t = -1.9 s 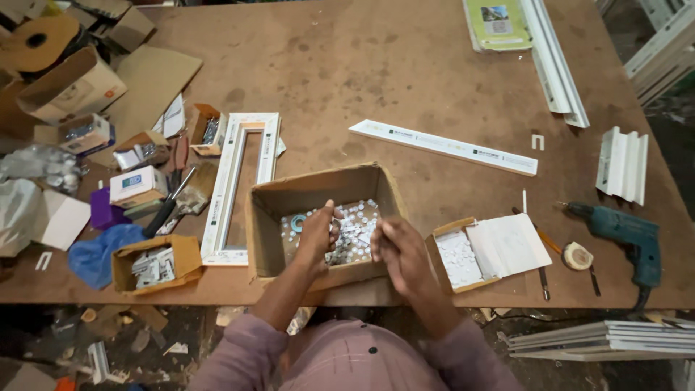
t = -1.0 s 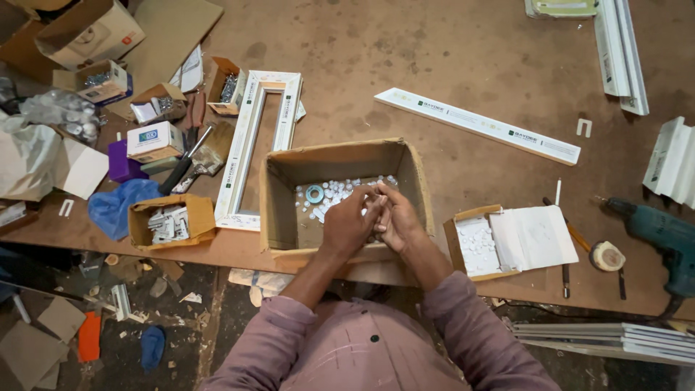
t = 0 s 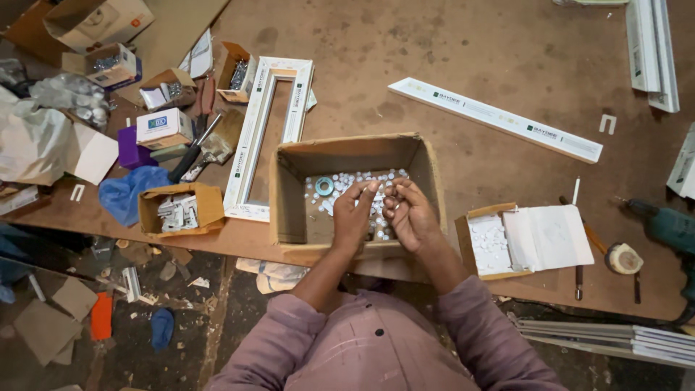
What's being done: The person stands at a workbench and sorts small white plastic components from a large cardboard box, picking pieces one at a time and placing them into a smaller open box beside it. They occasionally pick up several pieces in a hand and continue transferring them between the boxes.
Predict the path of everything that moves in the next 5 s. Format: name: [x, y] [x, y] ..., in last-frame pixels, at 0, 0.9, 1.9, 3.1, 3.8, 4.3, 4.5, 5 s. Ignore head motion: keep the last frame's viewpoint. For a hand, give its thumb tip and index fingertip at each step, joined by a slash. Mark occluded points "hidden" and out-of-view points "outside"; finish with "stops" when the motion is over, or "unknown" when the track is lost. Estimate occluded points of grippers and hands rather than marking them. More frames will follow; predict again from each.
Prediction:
left hand: [376, 186]/[381, 184] [351, 188]/[355, 181] [384, 194]/[386, 186] [365, 183]/[373, 183] [342, 188]/[346, 181] [360, 193]/[359, 178] [354, 185]/[361, 180] [384, 181]/[393, 181]

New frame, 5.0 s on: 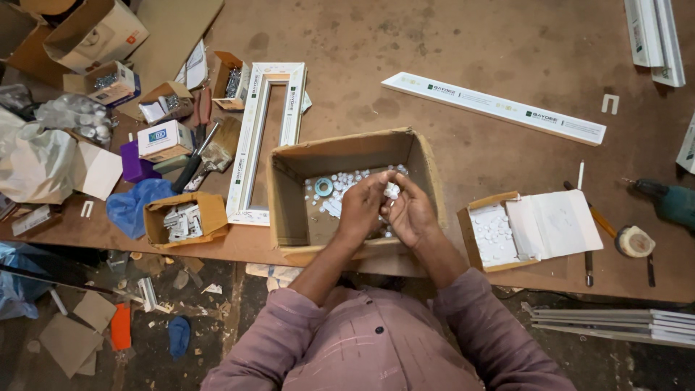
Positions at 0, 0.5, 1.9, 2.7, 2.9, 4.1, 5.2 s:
handful of small white plastic caps: [392, 191] [393, 188] [399, 190] [399, 190] [401, 189] [497, 234] hidden
left hand: [381, 178]/[391, 177] [353, 186]/[362, 187] [337, 192]/[332, 181] [378, 173]/[385, 171] [392, 179]/[388, 165] [361, 213]/[363, 207] [409, 180]/[417, 162]
right hand: [401, 176]/[388, 176] [400, 177]/[392, 177] [406, 175]/[395, 176] [407, 175]/[395, 177] [408, 175]/[395, 175] [493, 234]/[493, 227] [466, 326]/[475, 326]

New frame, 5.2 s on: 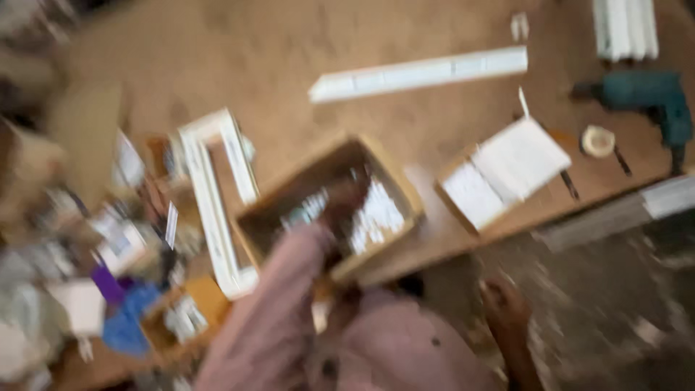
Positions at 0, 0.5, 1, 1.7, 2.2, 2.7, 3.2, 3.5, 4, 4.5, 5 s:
handful of small white plastic caps: hidden hidden hidden hidden [331, 195] [334, 205] [351, 204] [353, 204] [351, 203] [347, 207] [357, 206]
left hand: [370, 177]/[370, 157] [367, 188]/[369, 181] [365, 187]/[365, 182] [347, 190]/[349, 180] [334, 200]/[328, 192] [333, 208]/[328, 202] [329, 211]/[322, 205] [333, 213]/[327, 207] [318, 212]/[314, 202] [331, 215]/[325, 210] [321, 212]/[316, 203]
right hand: [482, 284]/[489, 280] [465, 264]/[469, 256] [467, 259]/[472, 253] [452, 228]/[446, 223] [355, 184]/[346, 185] [353, 185]/[337, 190] [355, 189]/[340, 192] [357, 196]/[345, 189] [356, 192]/[344, 191] [350, 199]/[339, 199] [357, 187]/[354, 197]

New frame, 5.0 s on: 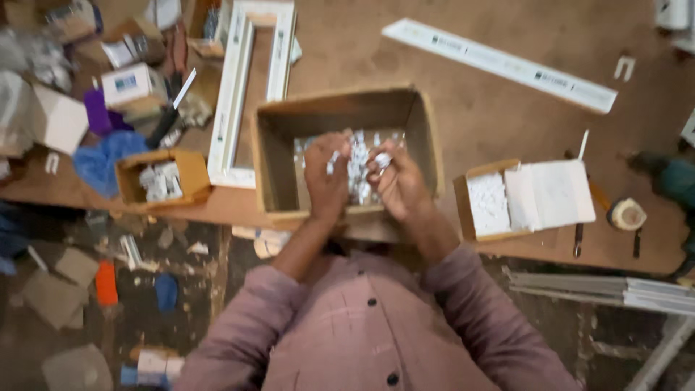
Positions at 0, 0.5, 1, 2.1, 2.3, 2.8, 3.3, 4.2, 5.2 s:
handful of small white plastic caps: [382, 161] [467, 226] [480, 311] [476, 330] [474, 332] [483, 322] [410, 185] [372, 168] [375, 168]
left hand: [348, 148]/[347, 137] [365, 146]/[369, 137] [389, 149]/[387, 150] [410, 155]/[411, 142] [409, 153]/[410, 144] [402, 146]/[395, 148] [362, 161]/[366, 154] [359, 165]/[367, 154] [343, 153]/[348, 150]
right hand: [392, 143]/[384, 151] [496, 187]/[478, 220] [515, 287]/[490, 308] [512, 311]/[486, 329] [509, 314]/[485, 330] [510, 299]/[490, 319] [423, 173]/[410, 176] [382, 154]/[372, 153] [387, 154]/[372, 152]

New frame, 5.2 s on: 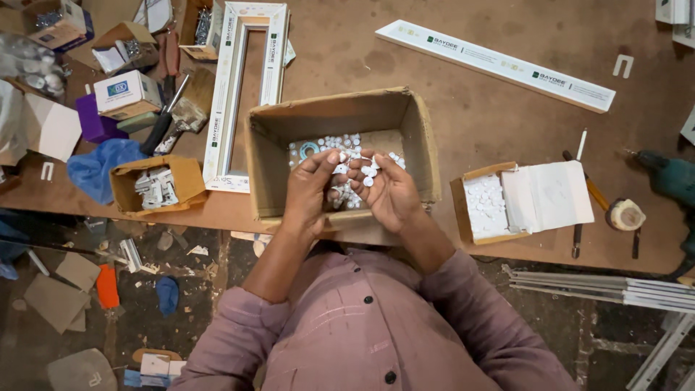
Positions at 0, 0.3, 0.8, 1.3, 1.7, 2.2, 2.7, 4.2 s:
handful of small white plastic caps: [369, 171] [372, 170] [500, 184] hidden hidden hidden hidden hidden
left hand: [336, 157]/[341, 153] [352, 169]/[354, 157] [335, 188]/[335, 181] [367, 176]/[373, 164] [405, 176]/[410, 155] [408, 177]/[413, 152] [400, 168]/[410, 161] [337, 137]/[331, 133]
right hand: [380, 156]/[366, 154] [385, 152]/[363, 152] [487, 182]/[490, 177] [492, 225]/[490, 210] [486, 264]/[491, 261] [451, 267]/[456, 263] [453, 266]/[456, 262] [378, 139]/[371, 132]

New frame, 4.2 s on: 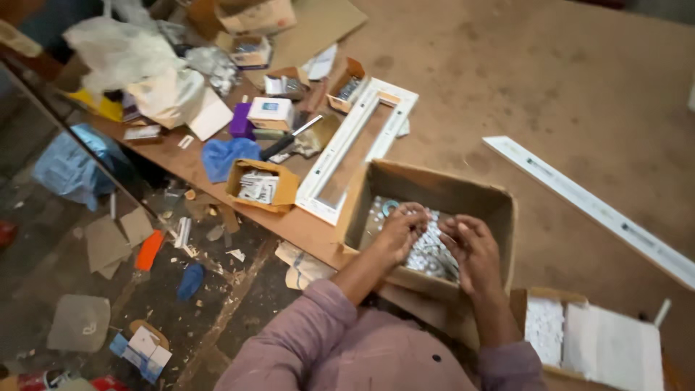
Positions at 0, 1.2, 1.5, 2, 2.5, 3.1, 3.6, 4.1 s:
handful of small white plastic caps: [413, 217] [406, 229] [398, 232] [398, 234] [461, 241] [464, 246] [466, 228] [471, 240]
left hand: [426, 211]/[422, 205] [410, 211]/[418, 212] [400, 215]/[406, 218] [400, 216]/[406, 221] [461, 221]/[470, 222] [421, 221]/[423, 227] [475, 226]/[480, 223] [436, 218]/[425, 242]
right hand: [464, 226]/[459, 219] [472, 228]/[460, 223] [467, 228]/[455, 223] [469, 230]/[454, 223] [478, 229]/[460, 224] [469, 232]/[466, 226] [475, 226]/[463, 225] [481, 227]/[469, 230]

